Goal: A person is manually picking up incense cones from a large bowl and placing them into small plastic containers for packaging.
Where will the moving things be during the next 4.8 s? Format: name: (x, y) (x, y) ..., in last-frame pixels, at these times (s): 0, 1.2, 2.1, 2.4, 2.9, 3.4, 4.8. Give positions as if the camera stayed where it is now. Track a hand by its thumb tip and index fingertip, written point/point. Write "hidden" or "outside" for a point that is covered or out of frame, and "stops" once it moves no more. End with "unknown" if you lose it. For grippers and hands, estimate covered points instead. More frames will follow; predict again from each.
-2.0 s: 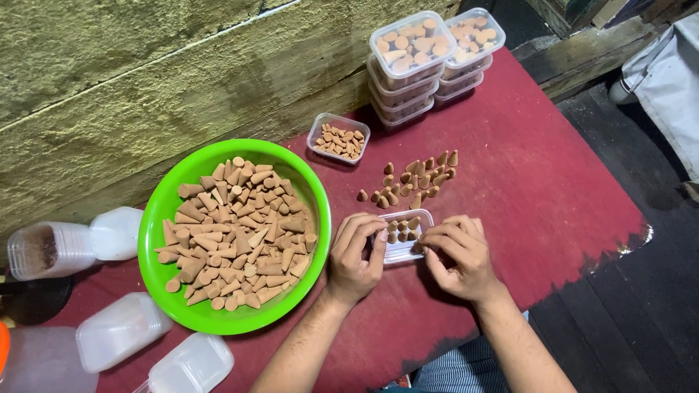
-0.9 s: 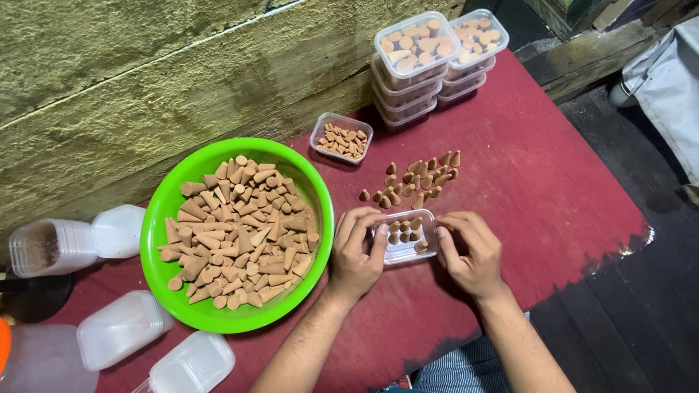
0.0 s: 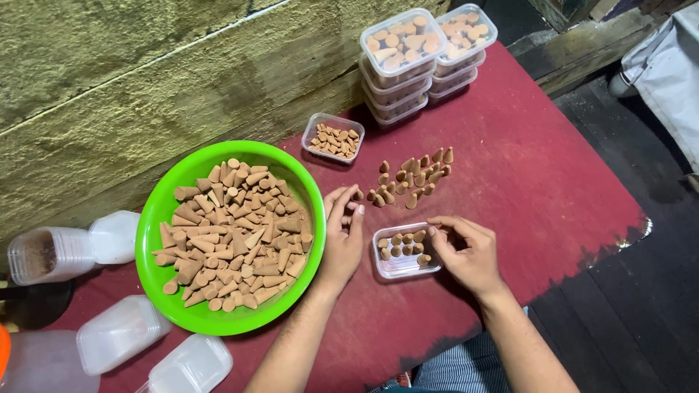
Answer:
brown incense cone: (358, 195) (363, 227) (415, 269) stops
left hand: (358, 207)/(356, 187) (359, 235)/(366, 227) (404, 272)/(417, 266) (405, 274)/(415, 265) (409, 269)/(421, 265) (403, 268)/(413, 254) (388, 210)/(389, 197)

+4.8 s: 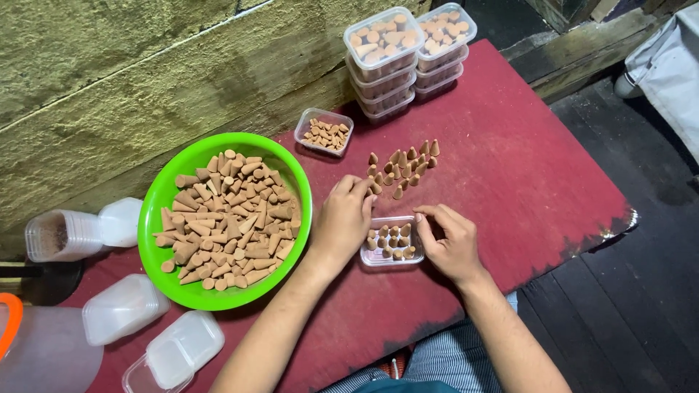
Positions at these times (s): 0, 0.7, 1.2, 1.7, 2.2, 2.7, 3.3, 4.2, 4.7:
brown incense cone: (368, 191) (370, 191) (370, 194) hidden hidden hidden hidden (379, 256) (378, 255)
brown incense cone: (376, 188) (378, 188) (377, 190) hidden hidden hidden (405, 231) (424, 213) (422, 212)
left hand: (373, 198)/(373, 186) (372, 194)/(375, 191) (370, 195)/(374, 193) (370, 245)/(379, 242) (384, 253)/(383, 252) (384, 259)/(382, 258) (386, 244)/(401, 235) (387, 269)/(386, 261) (394, 273)/(390, 259)
right hand: (420, 214)/(413, 212) (418, 215)/(412, 213) (418, 216)/(412, 213) (418, 216)/(411, 213) (417, 216)/(412, 214) (418, 216)/(411, 214) (408, 239)/(410, 229) (423, 219)/(426, 205) (420, 218)/(427, 201)

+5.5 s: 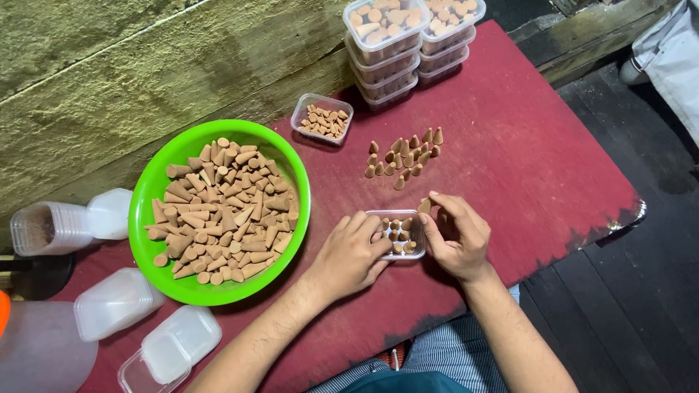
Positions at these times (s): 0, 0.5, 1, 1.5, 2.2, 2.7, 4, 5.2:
left hand: (388, 259)/(382, 251) (391, 259)/(388, 247) (392, 271)/(373, 259) (373, 253)/(372, 248) (362, 248)/(374, 244) (397, 253)/(404, 249) (386, 257)/(397, 253) (414, 278)/(410, 249)

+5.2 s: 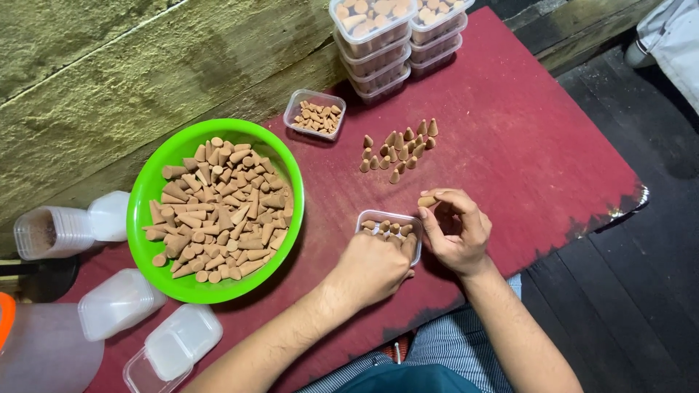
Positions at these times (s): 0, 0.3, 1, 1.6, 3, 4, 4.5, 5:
brown incense cone: (427, 201) (426, 201) (412, 218) (404, 249) (409, 241) (400, 253) (401, 254) hidden
left hand: (411, 272)/(406, 243) (405, 258)/(408, 246) (400, 256)/(400, 256) (390, 258)/(400, 255) (382, 258)/(396, 253) (391, 263)/(382, 253) (388, 258)/(398, 256) (384, 258)/(400, 256)
right hand: (420, 203)/(433, 194) (420, 202)/(434, 194) (414, 218)/(422, 213) (411, 244)/(407, 246) (413, 247)/(414, 234) (408, 254)/(398, 249) (410, 248)/(407, 234) (415, 243)/(413, 230)

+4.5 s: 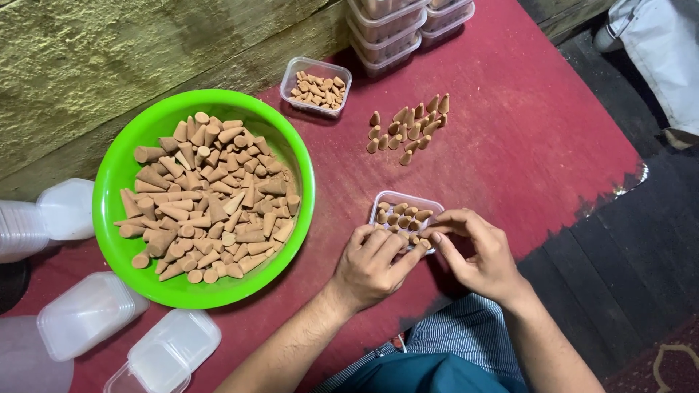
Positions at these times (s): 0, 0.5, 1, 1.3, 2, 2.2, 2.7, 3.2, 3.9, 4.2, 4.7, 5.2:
clear plastic packing container: (405, 222) (406, 223) (404, 217) (398, 229) (395, 240) (395, 241) (394, 240) (394, 241) (390, 237) stops
brown incense cone: (405, 158) (405, 158) (405, 158) (405, 158) (405, 158) (405, 158) (405, 158) (405, 158) (412, 167) (412, 174) (405, 250) (392, 264)
left hand: (415, 247)/(424, 245) (411, 247)/(426, 244) (408, 246)/(416, 245) (389, 264)/(404, 259) (380, 276)/(388, 266) (372, 272)/(382, 267) (371, 273)/(385, 265) (367, 277)/(382, 267) (360, 267)/(378, 262) (363, 268)/(375, 264) (360, 268)/(374, 263) (370, 273)/(375, 265)
right hand: (433, 235)/(431, 220) (437, 229)/(437, 216) (444, 228)/(444, 196) (426, 252)/(432, 214) (416, 265)/(415, 251) (417, 269)/(420, 251) (435, 261)/(424, 250) (428, 182)/(426, 160) (423, 173)/(423, 166) (417, 187)/(412, 175) (420, 260)/(411, 248) (401, 275)/(394, 266)

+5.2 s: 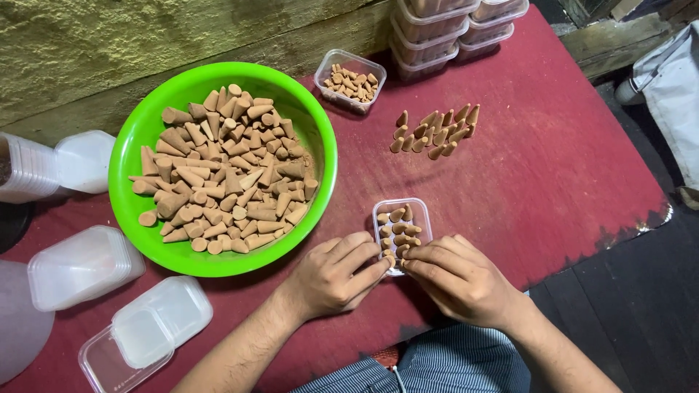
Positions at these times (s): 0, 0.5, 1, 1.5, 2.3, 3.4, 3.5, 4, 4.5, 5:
left hand: (381, 267)/(386, 260) (382, 269)/(387, 267) (388, 270)/(395, 264) (386, 271)/(396, 263) (387, 269)/(400, 260) (391, 273)/(402, 263) (390, 271)/(400, 262) stops
right hand: (413, 274)/(406, 263) (408, 280)/(402, 263) (415, 281)/(417, 265) (413, 276)/(412, 257) (412, 272)/(413, 261) (457, 163)/(461, 142) (451, 162)/(450, 143) (403, 277)/(414, 259) (409, 275)/(412, 258) (409, 276)/(415, 250)

